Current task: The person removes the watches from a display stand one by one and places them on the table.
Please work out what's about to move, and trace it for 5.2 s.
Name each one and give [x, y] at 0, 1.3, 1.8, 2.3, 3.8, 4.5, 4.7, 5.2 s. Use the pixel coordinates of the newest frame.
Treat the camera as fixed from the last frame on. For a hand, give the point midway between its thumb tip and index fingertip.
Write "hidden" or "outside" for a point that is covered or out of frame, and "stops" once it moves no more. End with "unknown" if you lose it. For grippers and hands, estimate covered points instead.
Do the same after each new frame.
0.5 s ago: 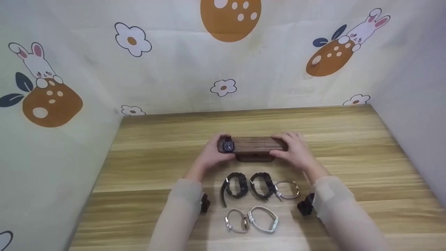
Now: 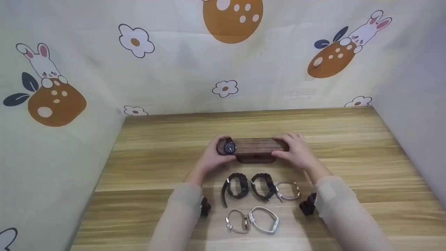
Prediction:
black watch with round dial: [229, 147] [226, 148] [214, 146] [213, 149] [243, 164] [261, 177] [267, 179] [279, 189]
left hand: [229, 149] [224, 150] [213, 149] [212, 152] [243, 167] [262, 179] [268, 182] [281, 193]

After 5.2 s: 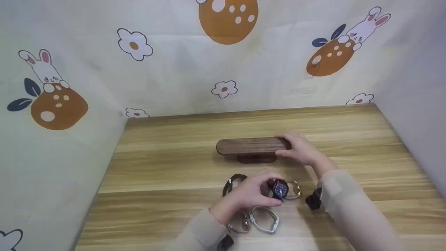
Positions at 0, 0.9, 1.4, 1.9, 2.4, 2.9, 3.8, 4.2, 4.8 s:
black watch with round dial: [279, 189] [286, 198] [292, 205] [295, 207] [296, 210] [295, 214] [297, 218] [299, 219] [290, 217]
left hand: [281, 193] [287, 202] [294, 209] [296, 212] [298, 214] [299, 215] [301, 215] [299, 210] [280, 185]

